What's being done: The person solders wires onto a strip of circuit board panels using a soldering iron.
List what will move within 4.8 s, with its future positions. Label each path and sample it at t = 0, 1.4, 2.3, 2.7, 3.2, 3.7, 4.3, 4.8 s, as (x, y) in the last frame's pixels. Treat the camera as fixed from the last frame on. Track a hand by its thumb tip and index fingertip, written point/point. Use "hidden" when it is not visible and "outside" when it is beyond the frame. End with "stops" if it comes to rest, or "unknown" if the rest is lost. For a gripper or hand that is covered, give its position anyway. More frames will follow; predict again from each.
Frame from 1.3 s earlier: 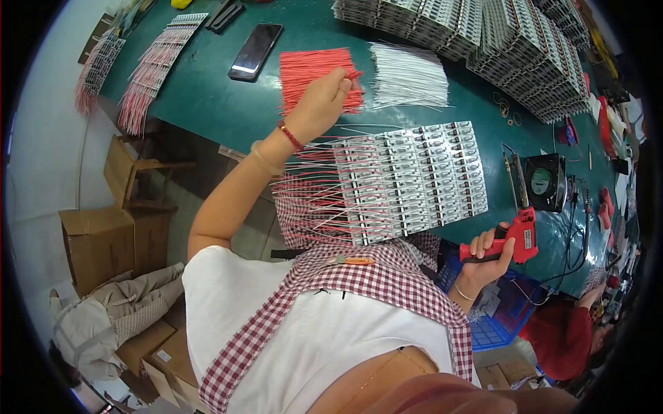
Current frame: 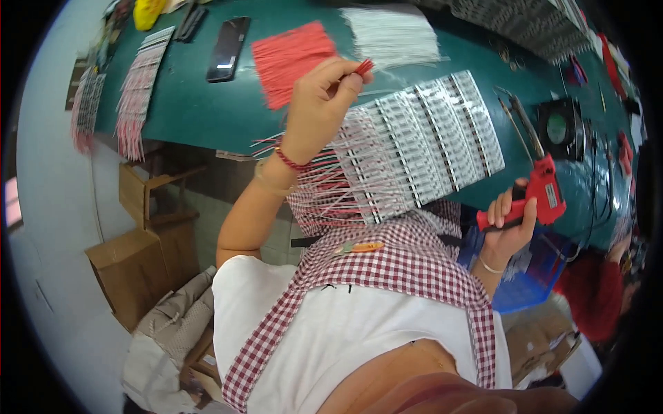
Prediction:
red soldering gun: (543, 178) (469, 162) (480, 172) (472, 174) (472, 178) (481, 180) (470, 190) (480, 185)
small bunch of red wires: (337, 84) (377, 108) (381, 113) (381, 114) (382, 113) (382, 113) (384, 120) (384, 121)
left hand: (358, 77)/(367, 71) (394, 112)/(400, 101) (394, 116)/(408, 104) (394, 117)/(408, 107) (398, 116)/(406, 107) (394, 115)/(405, 105) (401, 127)/(408, 114) (398, 128)/(411, 116)
right hand: (537, 199)/(519, 177) (449, 196)/(458, 185) (467, 199)/(466, 185) (456, 204)/(459, 194) (450, 209)/(457, 197) (459, 208)/(461, 205) (455, 216)/(458, 203) (465, 211)/(466, 194)

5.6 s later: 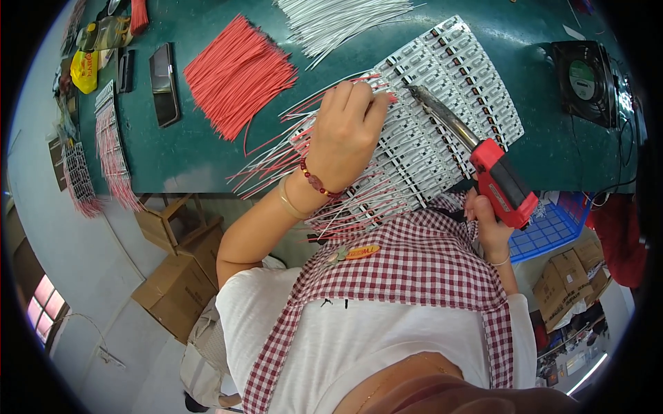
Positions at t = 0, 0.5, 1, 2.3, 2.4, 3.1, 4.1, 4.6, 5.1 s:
red soldering gun: (491, 162) (500, 158) (491, 166) (487, 177) (487, 177) (493, 184) (488, 188) (496, 192) (488, 195)
small bunch of red wires: (352, 112) (262, 154) (356, 120) (366, 129) (366, 129) (372, 137) (372, 137) (374, 138) (377, 144)
left hand: (374, 114)/(386, 96) (287, 143)/(296, 127) (374, 120)/(388, 104) (380, 128)/(397, 114) (380, 129)/(397, 114) (386, 134)/(403, 120) (388, 134)/(401, 123) (388, 135)/(401, 124) (393, 142)/(410, 129)
right hand: (474, 196)/(473, 178) (481, 195)/(483, 168) (478, 200)/(477, 175) (465, 210)/(467, 195) (465, 210)/(467, 195) (472, 215)/(476, 195) (466, 216)/(469, 202) (472, 219)/(475, 205) (468, 221)/(469, 207)

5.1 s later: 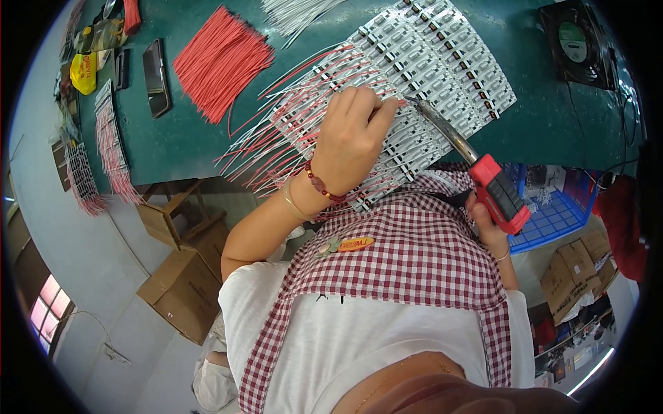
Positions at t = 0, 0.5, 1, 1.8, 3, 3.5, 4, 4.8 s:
small bunch of red wires: (362, 120) (363, 118) (367, 126) (369, 124) (362, 121) (263, 138) (368, 131) (369, 130)
left hand: (379, 118)/(395, 103) (383, 115)/(394, 102) (387, 127)/(399, 111) (392, 121)/(397, 110) (381, 114)/(384, 108) (298, 114)/(293, 112) (386, 124)/(400, 114) (388, 124)/(400, 114)
right hand: (468, 204)/(469, 189) (470, 202)/(472, 189) (469, 210)/(470, 193) (471, 207)/(476, 191) (474, 205)/(476, 188) (478, 205)/(480, 180) (471, 208)/(474, 181) (469, 210)/(471, 198)

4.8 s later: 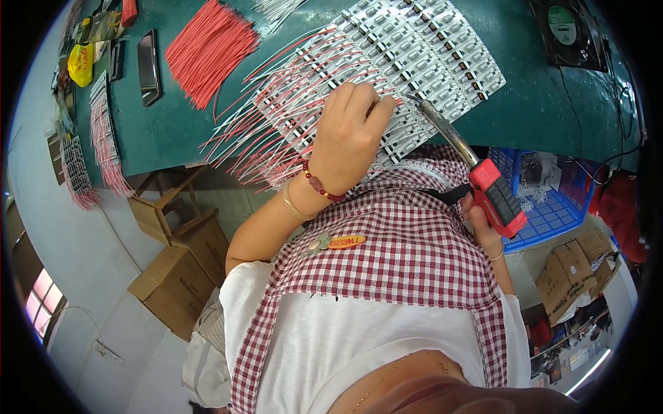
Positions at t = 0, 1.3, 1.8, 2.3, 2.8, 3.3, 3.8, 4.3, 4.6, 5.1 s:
small bunch of red wires: (357, 120) (364, 128) (365, 123) (371, 126) (371, 127) (372, 125) (373, 124) (369, 115) (369, 115) hidden
left hand: (377, 114)/(390, 103) (393, 116)/(393, 113) (391, 115)/(393, 110) (398, 120)/(400, 115) (398, 118)/(401, 114) (402, 111)/(398, 112) (402, 108)/(399, 109) (395, 97)/(388, 99) (396, 96)/(388, 99) (367, 86)/(360, 84)

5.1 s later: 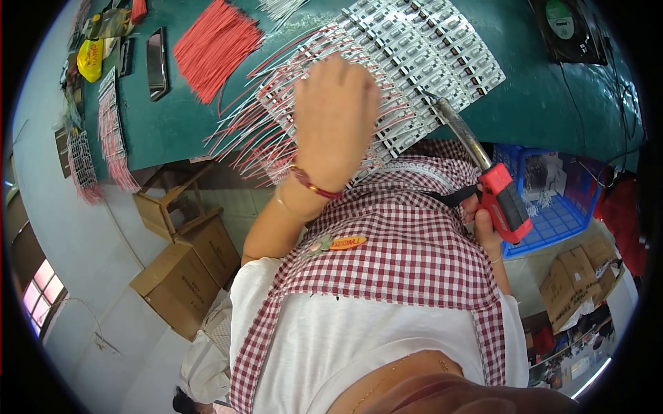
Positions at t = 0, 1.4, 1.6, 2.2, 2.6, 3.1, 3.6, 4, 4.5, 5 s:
red soldering gun: (498, 184) (507, 161) (508, 163) (506, 157) (513, 163) (508, 155) (511, 155) (515, 113) (498, 114) (515, 128)
single red wire: hidden hidden hidden hidden hidden hidden (200, 60) (415, 147) (445, 167) (441, 174)
left hand: (369, 89)/(362, 87) (325, 26)/(318, 26) (320, 24)/(315, 22) (226, 77)/(222, 74) (235, 46)/(232, 41) (248, 51)/(244, 50) (205, 44)/(204, 42) (405, 141)/(410, 136) (449, 173)/(447, 170) (444, 171)/(442, 164)
right hand: (467, 213)/(474, 191) (486, 193)/(485, 162) (486, 194)/(486, 161) (487, 189)/(483, 160) (495, 193)/(491, 164) (492, 187)/(486, 159) (495, 187)/(488, 157) (512, 169)/(488, 122) (479, 177)/(464, 127) (459, 162)/(481, 128)

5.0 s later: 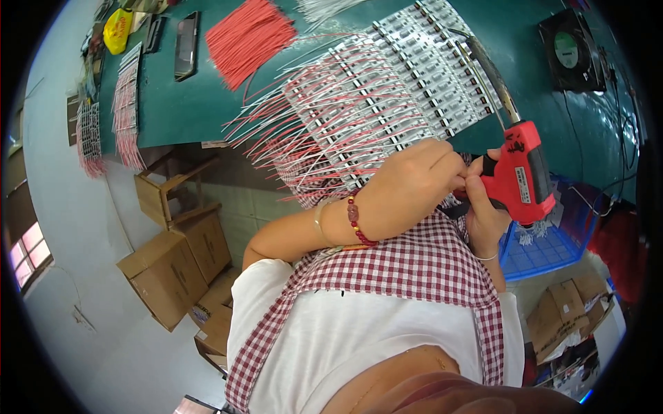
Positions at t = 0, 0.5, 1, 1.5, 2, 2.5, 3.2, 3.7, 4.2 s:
red soldering gun: (521, 148) (514, 185) (489, 218) (494, 222) (495, 224) (484, 222) (493, 223) (524, 191) (536, 110)
white circuit board panel: (395, 97) (395, 97) (395, 97) (395, 97) (395, 97) (395, 97) (395, 97) (401, 87) (404, 85)
single red wire: (453, 183) (398, 142) (408, 139) (407, 140) (406, 139) (404, 140) (402, 141) hidden hidden
left hand: (456, 180)/(455, 172) (408, 148)/(416, 139) (413, 141)/(424, 136) (415, 141)/(423, 136) (419, 140)/(419, 137) (415, 138)/(415, 134) (416, 135)/(415, 129) (392, 163)/(405, 124) (377, 163)/(396, 131)
right hand: (469, 174)/(492, 146) (490, 209)/(494, 182) (466, 234)/(471, 226) (471, 239)/(473, 230) (473, 242)/(473, 229) (463, 235)/(468, 228) (471, 238)/(471, 230) (515, 218)/(501, 189) (537, 136)/(512, 117)

